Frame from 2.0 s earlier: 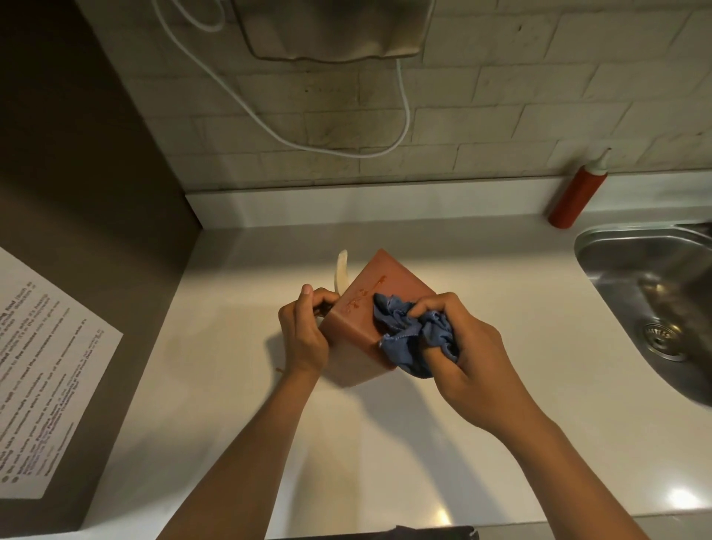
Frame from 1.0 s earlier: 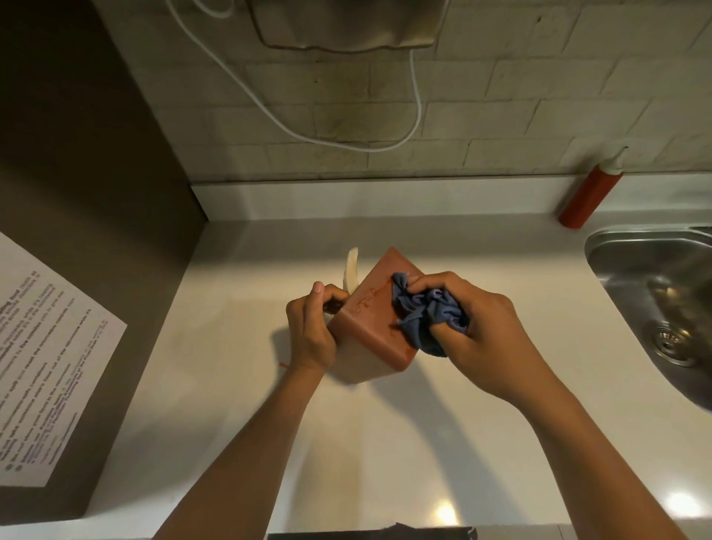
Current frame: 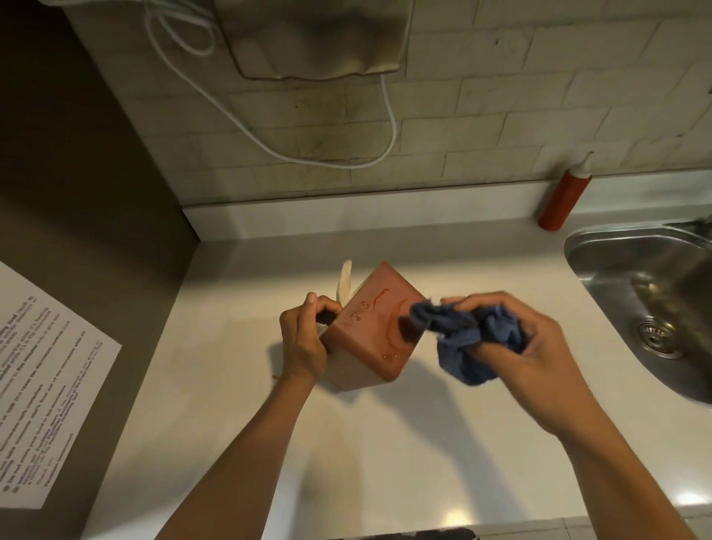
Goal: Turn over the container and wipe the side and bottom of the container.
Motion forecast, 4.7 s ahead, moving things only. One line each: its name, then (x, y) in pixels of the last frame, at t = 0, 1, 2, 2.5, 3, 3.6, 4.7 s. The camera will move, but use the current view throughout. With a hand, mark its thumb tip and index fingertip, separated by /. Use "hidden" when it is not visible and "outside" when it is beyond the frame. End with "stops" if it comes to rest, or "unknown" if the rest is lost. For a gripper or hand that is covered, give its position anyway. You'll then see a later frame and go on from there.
blue cloth: (469, 336) (452, 345) (444, 270) (367, 317) (456, 269) (355, 324) (461, 308)
left hand: (310, 295)/(345, 318) (311, 295)/(346, 316) (308, 297)/(343, 318) (307, 294)/(338, 310) (318, 300)/(348, 318) (322, 306)/(340, 315) (327, 306)/(352, 325)
right hand: (470, 347)/(455, 316) (460, 349)/(444, 326) (442, 274)/(444, 252) (376, 321)/(364, 309) (455, 271)/(456, 249) (361, 325)/(348, 318) (456, 312)/(464, 292)

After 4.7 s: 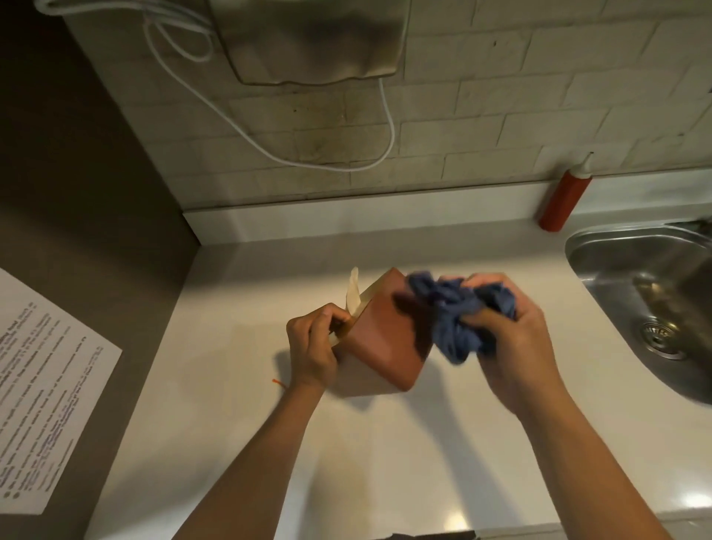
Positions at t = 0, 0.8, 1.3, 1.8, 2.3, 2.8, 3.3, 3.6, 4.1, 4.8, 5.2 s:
reddish-brown tissue box with wooden lid: (378, 334) (366, 330) (368, 340) (361, 330) (359, 335) (364, 342) (345, 329) (345, 325) (361, 332) (348, 347) (369, 348)
blue cloth: (459, 312) (444, 328) (362, 324) (449, 346) (359, 323) (376, 319) (424, 326) (420, 324) (473, 308) (428, 327) (455, 307)
left hand: (326, 310)/(351, 329) (305, 302)/(335, 322) (318, 308)/(333, 331) (302, 300)/(330, 326) (307, 302)/(334, 325) (309, 303)/(341, 325) (293, 281)/(325, 322) (337, 287)/(324, 315) (336, 334)/(336, 321) (314, 394)/(317, 356) (323, 398)/(328, 360)
right hand: (455, 316)/(462, 297) (445, 334)/(445, 312) (368, 327)/(355, 315) (447, 348)/(454, 328) (370, 327)/(356, 312) (388, 322)/(373, 306) (428, 328)/(426, 307) (419, 324)/(419, 299) (471, 305)/(476, 286) (430, 324)/(437, 300) (456, 305)/(466, 285)

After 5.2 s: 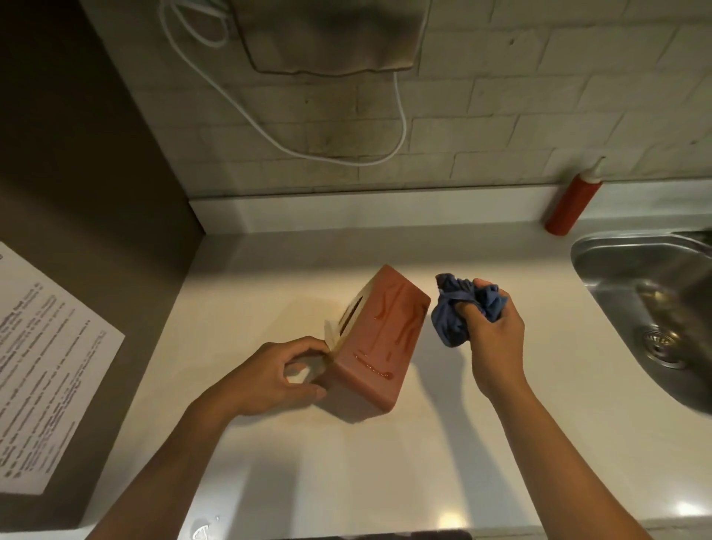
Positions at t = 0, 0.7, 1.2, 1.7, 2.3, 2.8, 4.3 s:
blue cloth: (461, 306) (425, 306) (398, 316) (418, 324) (407, 349) (402, 356) (409, 326)
left hand: (325, 391)/(331, 353) (337, 401)/(343, 350) (359, 410)/(338, 359) (372, 385)/(352, 329) (355, 380)/(349, 328) (348, 376)/(345, 326) (373, 391)/(359, 324)
right hand: (462, 304)/(472, 284) (430, 317)/(424, 287) (404, 329)/(397, 291) (420, 343)/(411, 303) (422, 365)/(400, 325) (414, 370)/(394, 333) (422, 350)/(403, 308)

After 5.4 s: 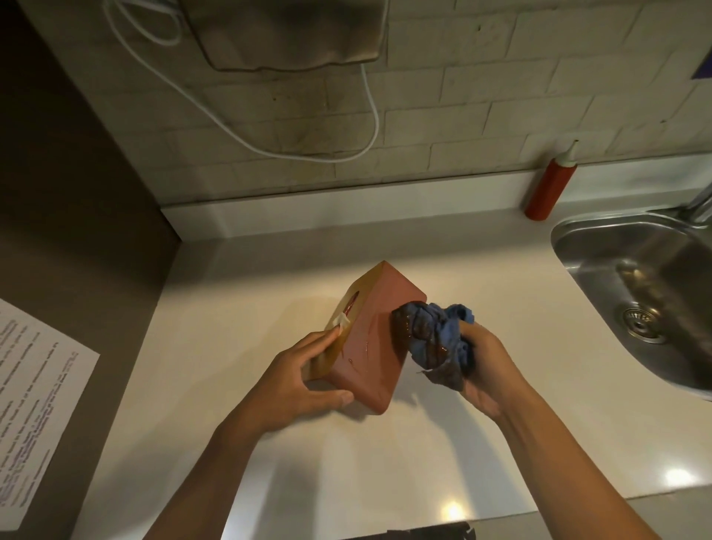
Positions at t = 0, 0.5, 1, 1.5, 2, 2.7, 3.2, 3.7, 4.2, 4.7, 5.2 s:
reddish-brown tissue box with wooden lid: (368, 336) (369, 338) (369, 332) (367, 330) (366, 330) (367, 331) (369, 332) (366, 331) (372, 318) (365, 326) (373, 323)
blue cloth: (436, 338) (425, 322) (409, 310) (397, 326) (398, 329) (413, 320) (411, 267) (376, 304) (364, 345) (435, 346) (387, 359)
left hand: (352, 395)/(340, 325) (356, 393)/(346, 323) (355, 387)/(343, 320) (347, 384)/(344, 323) (353, 384)/(345, 323) (370, 384)/(346, 318) (366, 398)/(344, 318) (366, 388)/(345, 317) (368, 387)/(345, 320) (364, 390)/(341, 318) (369, 393)/(348, 314)
right hand: (439, 325)/(424, 321) (429, 322)/(429, 308) (415, 313)/(413, 300) (422, 316)/(397, 294) (405, 335)/(394, 298) (425, 320)/(414, 292) (415, 280)/(404, 258) (395, 322)/(377, 300) (380, 376)/(356, 344) (449, 330)/(425, 305) (405, 381)/(386, 349)

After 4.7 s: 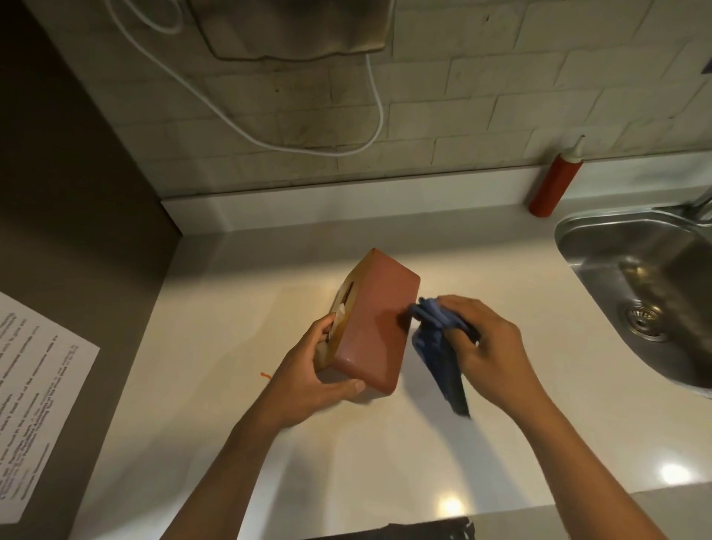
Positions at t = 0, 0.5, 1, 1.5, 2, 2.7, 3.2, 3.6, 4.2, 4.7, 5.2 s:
reddish-brown tissue box with wooden lid: (368, 322) (376, 319) (373, 325) (383, 320) (385, 318) (378, 323) (375, 330) (376, 330) (375, 330) (373, 326) (369, 326)
blue cloth: (438, 343) (390, 355) (414, 332) (388, 372) (370, 373) (372, 370) (415, 397) (405, 363) (437, 310) (390, 391) (435, 357)
left hand: (367, 386)/(343, 314) (371, 389)/(350, 310) (376, 389)/(355, 314) (379, 389)/(364, 314) (368, 331)/(358, 316) (361, 329)/(352, 319) (356, 329)/(351, 316) (355, 330)/(349, 314) (354, 330)/(358, 301) (349, 325)/(352, 296) (345, 324)/(347, 295)
right hand: (453, 326)/(429, 302) (408, 377)/(388, 345) (424, 333)/(409, 301) (399, 384)/(382, 351) (372, 411)/(356, 374) (380, 402)/(366, 362) (424, 408)/(411, 377) (418, 367)/(405, 334) (448, 306)/(430, 292) (405, 382)/(385, 364) (452, 347)/(427, 327)

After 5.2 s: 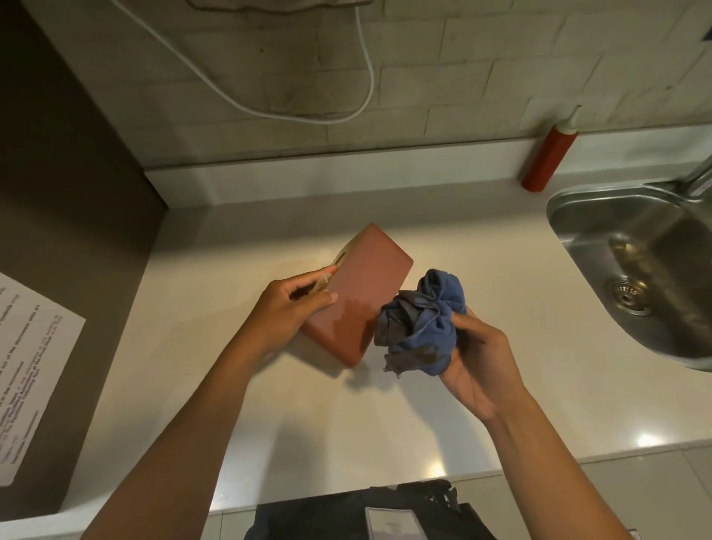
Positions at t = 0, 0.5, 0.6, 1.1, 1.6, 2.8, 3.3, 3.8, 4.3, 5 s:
reddish-brown tissue box with wooden lid: (357, 295) (354, 296) (353, 294) (355, 292) (361, 287) (382, 290) (363, 285) (367, 285) (361, 283) (367, 286)
blue cloth: (422, 324) (412, 280) (398, 283) (362, 345) (345, 319) (457, 289) (432, 281) (417, 241) (395, 264) (405, 232)
left hand: (333, 293)/(336, 264) (332, 294)/(337, 267) (328, 293)/(334, 266) (328, 292)/(332, 266) (332, 276)/(339, 265) (356, 339)/(354, 288) (359, 311)/(335, 242) (364, 311)/(350, 249) (357, 307)/(340, 253) (359, 314)/(349, 257)
right hand: (439, 313)/(415, 296) (420, 281)/(416, 264) (409, 295)/(406, 266) (369, 369)/(358, 336) (354, 350)/(341, 315) (453, 292)/(447, 266) (435, 280)/(431, 250) (435, 246)/(407, 235) (413, 284)/(392, 260) (422, 238)/(389, 214)

